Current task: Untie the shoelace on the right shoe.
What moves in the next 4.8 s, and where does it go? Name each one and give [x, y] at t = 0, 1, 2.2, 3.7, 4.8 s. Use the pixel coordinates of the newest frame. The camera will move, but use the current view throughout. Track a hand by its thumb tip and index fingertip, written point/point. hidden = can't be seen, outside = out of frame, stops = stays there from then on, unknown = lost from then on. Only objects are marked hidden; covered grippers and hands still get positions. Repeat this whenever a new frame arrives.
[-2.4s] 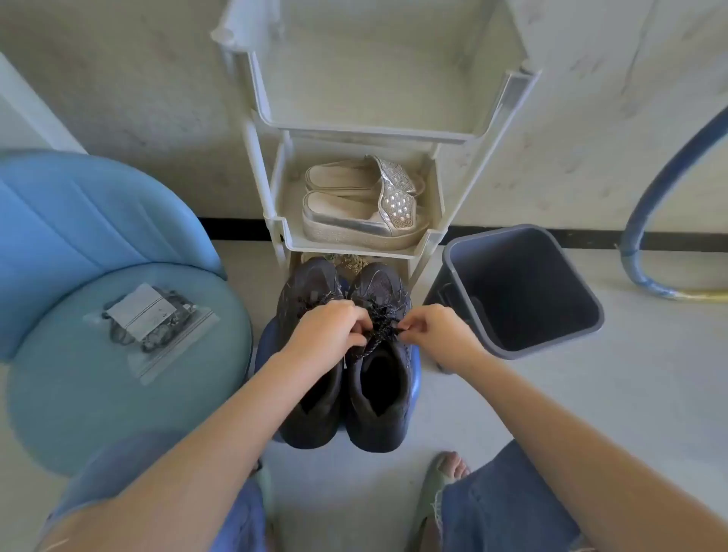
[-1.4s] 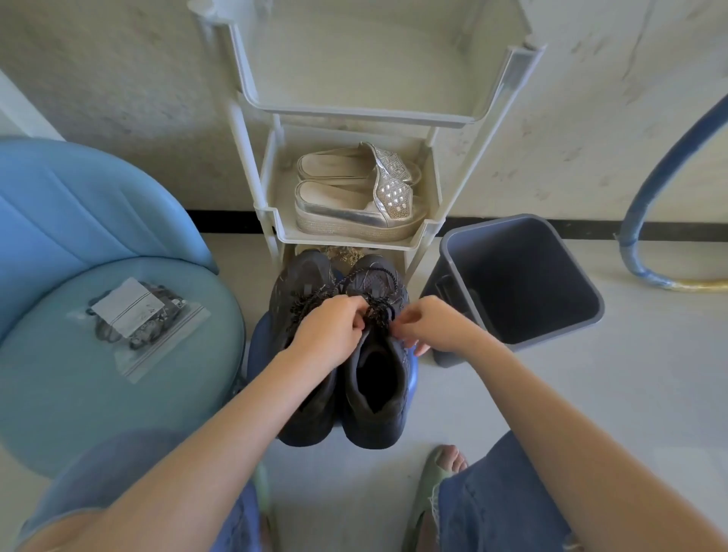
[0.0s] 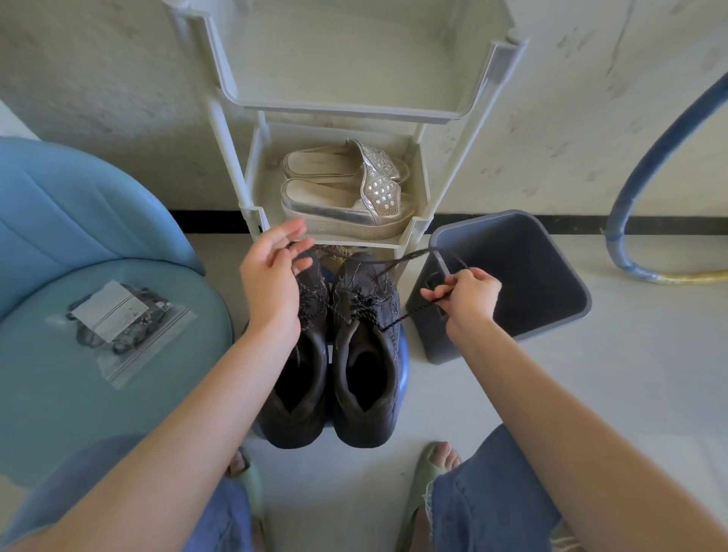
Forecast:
black shoelace: [384, 298] [374, 314] [375, 318] [377, 315] [380, 314]
left hand: [284, 260]/[300, 221] [357, 329]/[351, 318] [357, 326]/[346, 323] [357, 321]/[344, 318] [359, 328]/[348, 321]
right hand: [459, 284]/[459, 273] [388, 304]/[383, 311] [362, 296]/[356, 304] [388, 301]/[357, 280] [470, 259]/[469, 257]

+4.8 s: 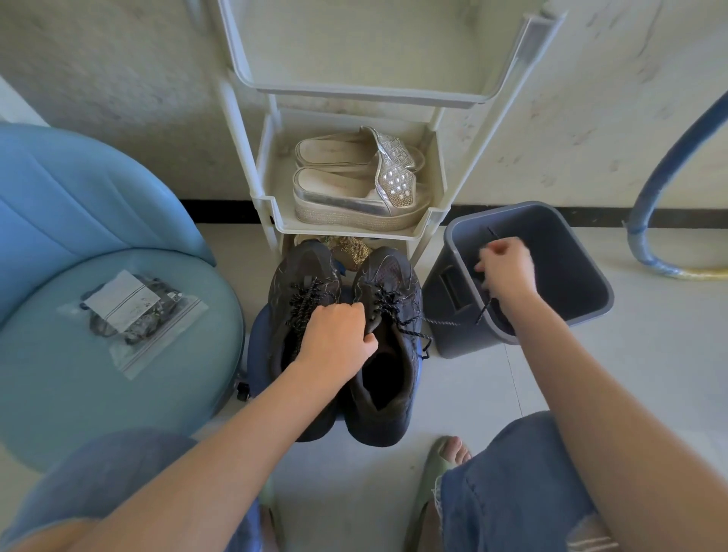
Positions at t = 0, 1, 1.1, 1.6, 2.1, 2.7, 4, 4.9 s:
black shoelace: [394, 307] [384, 305] [385, 302] [381, 305] [376, 303] [388, 311] [382, 303] [381, 304]
left hand: [372, 322]/[361, 315] [378, 295]/[371, 302] [397, 311]/[381, 306] [398, 307]/[373, 309] [359, 267]/[359, 273] [383, 294]/[375, 294] [380, 318]/[366, 320] [367, 323]/[342, 300]
right hand: [488, 252]/[486, 250] [401, 335]/[384, 309] [401, 336]/[383, 309] [396, 344]/[376, 311] [389, 347]/[374, 310] [389, 347]/[373, 311] [416, 245]/[401, 265] [395, 292]/[386, 279]

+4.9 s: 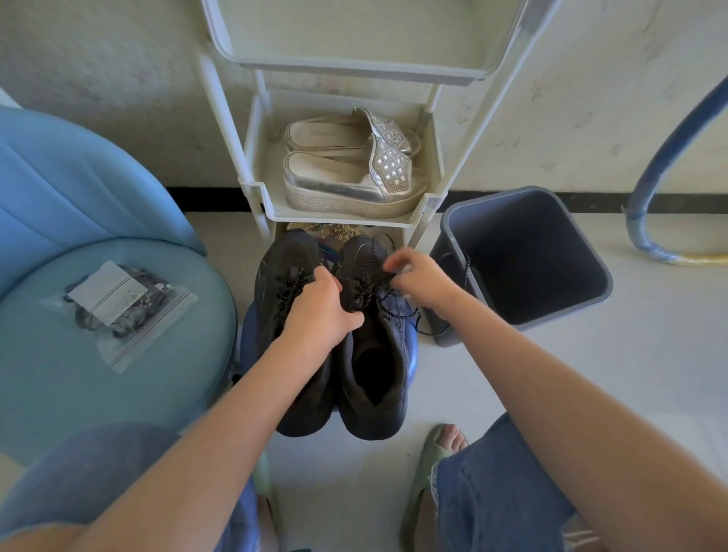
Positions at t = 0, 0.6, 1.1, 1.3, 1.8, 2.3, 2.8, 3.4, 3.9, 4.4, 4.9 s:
left hand: [362, 313]/[336, 290] [360, 311]/[340, 296] [359, 311]/[349, 310] [361, 309]/[351, 296] [362, 310]/[345, 281] [360, 309]/[348, 290] [364, 282]/[374, 267] [335, 267]/[344, 269] [377, 287]/[370, 285] [392, 292]/[401, 286] [375, 292]/[387, 282]
right hand: [391, 281]/[382, 267] [429, 241]/[424, 242] [385, 267]/[373, 270] [390, 255]/[385, 253] [424, 235]/[418, 240] [359, 286]/[366, 287] [412, 261]/[403, 260] [375, 316]/[394, 323] stops

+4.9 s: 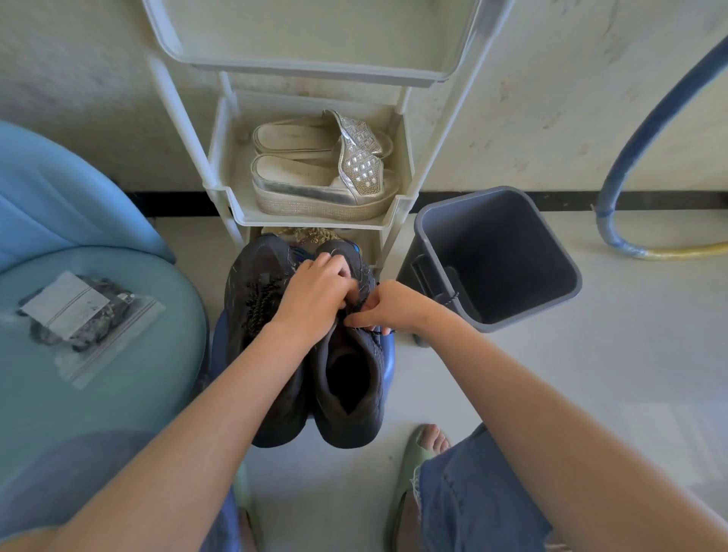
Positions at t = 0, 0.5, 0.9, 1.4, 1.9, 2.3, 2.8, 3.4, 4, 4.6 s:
black shoelace: [359, 293] [350, 290] [341, 300] [343, 305] [349, 291] [361, 290] [360, 293] [347, 304] [336, 296] [348, 297]
left hand: [348, 296]/[360, 286] [320, 247]/[321, 248] [322, 250]/[319, 244] [344, 334]/[319, 300] [329, 326]/[320, 294] [326, 329]/[326, 304] [325, 330]/[330, 307] [335, 315]/[322, 319] [320, 311]/[320, 309] [320, 308]/[318, 314]
right hand: [346, 319]/[368, 327] [346, 318]/[364, 330] [339, 300]/[344, 295] [341, 305]/[351, 304] [342, 296]/[368, 308] [378, 245]/[380, 266] [398, 234]/[399, 256] [345, 315]/[339, 306] [337, 296]/[340, 294] [335, 308]/[337, 293]

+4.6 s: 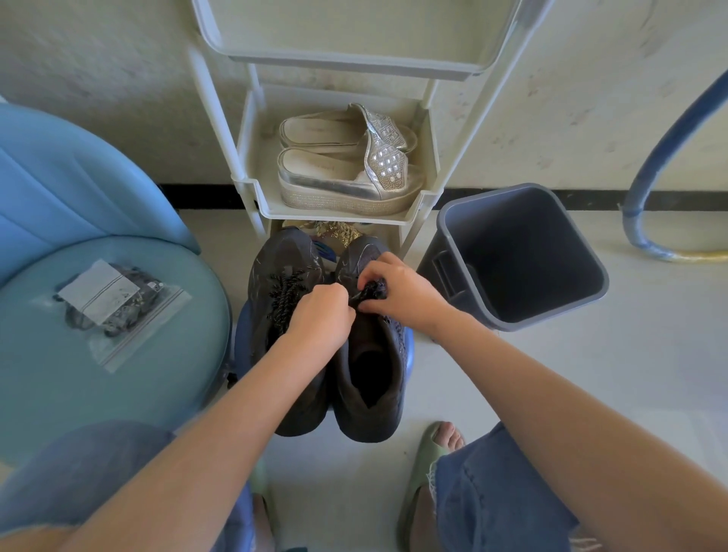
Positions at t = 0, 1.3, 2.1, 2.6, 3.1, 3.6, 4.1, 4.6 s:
black shoelace: [371, 291] [357, 299] [381, 293] [362, 294] [380, 293] [365, 292] [379, 302] [380, 299]
right hand: [358, 302]/[359, 287] [366, 287]/[367, 275] [399, 280]/[397, 272] [353, 296]/[360, 292] [388, 268]/[389, 268] [351, 312]/[360, 314] [358, 290]/[369, 297] [398, 325]/[403, 327]

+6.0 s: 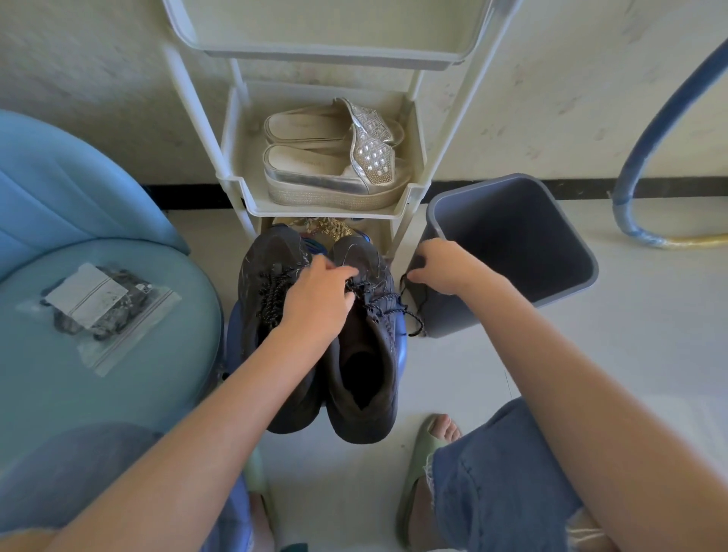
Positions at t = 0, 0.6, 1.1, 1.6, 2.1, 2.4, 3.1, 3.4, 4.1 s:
black shoelace: [379, 295] [373, 300] [372, 294] [372, 282] [373, 274] [375, 267] [368, 284] [364, 289] [361, 291]
left hand: [350, 284]/[354, 263] [338, 281]/[344, 273] [360, 283]/[355, 269] [358, 260]/[343, 272] [336, 259]/[348, 269] [328, 269]/[346, 270] [356, 284]/[337, 262] [363, 300]/[324, 255] [348, 293]/[344, 281]
right hand: [410, 270]/[418, 266] [368, 291]/[360, 288] [366, 284]/[367, 283] [396, 256]/[389, 275] [424, 231]/[400, 250] [406, 188]/[406, 204] [366, 274]/[384, 270] [338, 273]/[350, 271] [366, 286]/[371, 283]

